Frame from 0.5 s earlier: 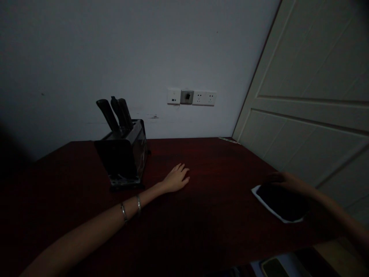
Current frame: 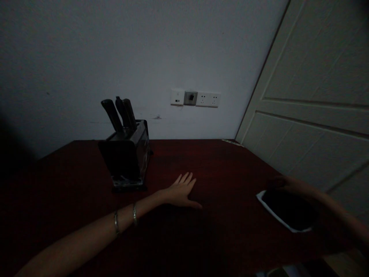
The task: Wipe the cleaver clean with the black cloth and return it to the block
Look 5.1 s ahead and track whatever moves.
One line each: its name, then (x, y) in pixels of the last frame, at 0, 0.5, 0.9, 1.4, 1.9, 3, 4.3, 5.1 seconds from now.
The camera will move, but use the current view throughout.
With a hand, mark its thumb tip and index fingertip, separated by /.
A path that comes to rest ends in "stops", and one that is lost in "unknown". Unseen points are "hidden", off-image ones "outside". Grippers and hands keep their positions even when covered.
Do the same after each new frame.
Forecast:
black cloth with white underside: (287, 210) (269, 208) (163, 240) (79, 253) (100, 243) (88, 247) (97, 223) (97, 223)
right hand: (280, 187)/(269, 184) (258, 184)/(245, 178) (183, 185)/(171, 174) (131, 205)/(127, 196) (137, 246)/(127, 223) (163, 195)/(160, 184) unknown

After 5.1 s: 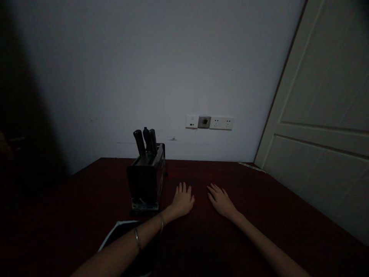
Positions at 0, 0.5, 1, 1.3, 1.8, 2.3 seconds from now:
left hand: (193, 196)/(190, 187) (175, 200)/(182, 199) unknown
right hand: (209, 194)/(207, 187) (190, 195)/(191, 177) (159, 187)/(163, 168) (158, 188)/(162, 168) (157, 186)/(161, 168) (161, 186)/(162, 173)

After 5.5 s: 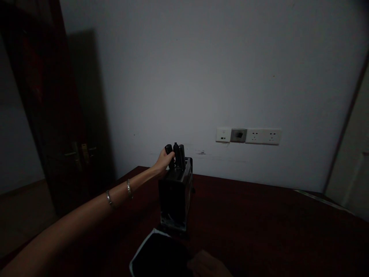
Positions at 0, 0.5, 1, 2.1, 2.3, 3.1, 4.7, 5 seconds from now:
steel cleaver with black handle: (170, 158) (169, 153) (167, 149) (160, 95) (173, 81) (248, 149) (255, 207) (251, 204)
left hand: (175, 155)/(174, 153) (174, 144)/(172, 143) (171, 130)/(169, 127) (163, 50)/(161, 44) (169, 23)/(170, 18) (259, 113)/(254, 107) (301, 268)/(298, 269) (287, 268)/(291, 269)

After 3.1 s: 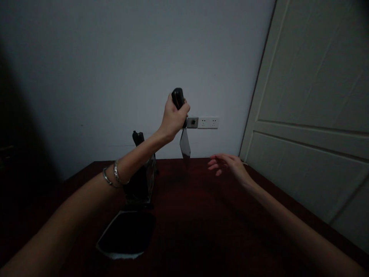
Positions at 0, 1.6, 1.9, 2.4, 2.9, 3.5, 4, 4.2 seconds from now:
steel cleaver with black handle: (183, 131) (193, 170) (192, 169) (195, 168) (194, 167) (192, 172) (191, 175) (191, 176)
left hand: (188, 106)/(185, 102) (209, 193)/(208, 194) (205, 196)/(207, 197) (199, 202)/(203, 197) (199, 213)/(203, 201) (162, 237)/(180, 214) (131, 257)/(144, 227) (130, 246)/(145, 226)
right hand: (217, 155)/(212, 159) (197, 171)/(201, 180) (193, 170)/(197, 183) (195, 171)/(196, 184) (195, 172)/(192, 182) (195, 175)/(191, 185) (193, 179)/(191, 188) (194, 179)/(191, 188)

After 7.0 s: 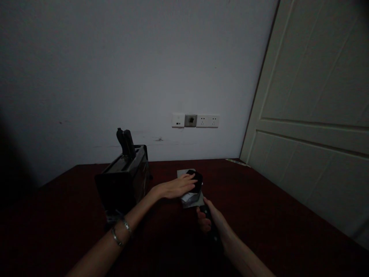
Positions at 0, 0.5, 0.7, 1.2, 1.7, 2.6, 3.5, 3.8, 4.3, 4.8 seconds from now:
black cloth with white underside: (192, 185) (197, 185) (192, 176) (197, 190) (195, 185) (188, 174) (196, 189) (188, 178) (188, 174) (189, 177)
left hand: (193, 187)/(198, 182) (201, 192)/(203, 179) (196, 183)/(196, 167) (202, 199)/(201, 181) (199, 197)/(198, 178) (192, 181)/(188, 168) (202, 204)/(199, 181) (196, 190)/(190, 172) (194, 182)/(189, 167) (194, 188)/(190, 170)
right hand: (203, 199)/(199, 209) (202, 199)/(199, 211) (198, 197)/(195, 213) (201, 199)/(199, 214) (201, 201)/(198, 216) (202, 204)/(198, 216) (206, 201)/(204, 216) (203, 201)/(200, 216) stops

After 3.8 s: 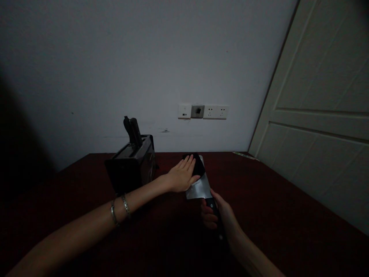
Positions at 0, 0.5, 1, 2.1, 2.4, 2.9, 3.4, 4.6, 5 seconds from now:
black cloth with white underside: (194, 167) (193, 163) (194, 166) (204, 178) (199, 169) (199, 166) (196, 158) (198, 167) (198, 168)
left hand: (201, 179)/(196, 162) (199, 171)/(194, 157) (199, 177)/(195, 160) (210, 194)/(208, 171) (207, 183)/(202, 163) (206, 180)/(202, 161) (202, 170)/(197, 153) (204, 183)/(201, 162) (204, 184)/(201, 163)

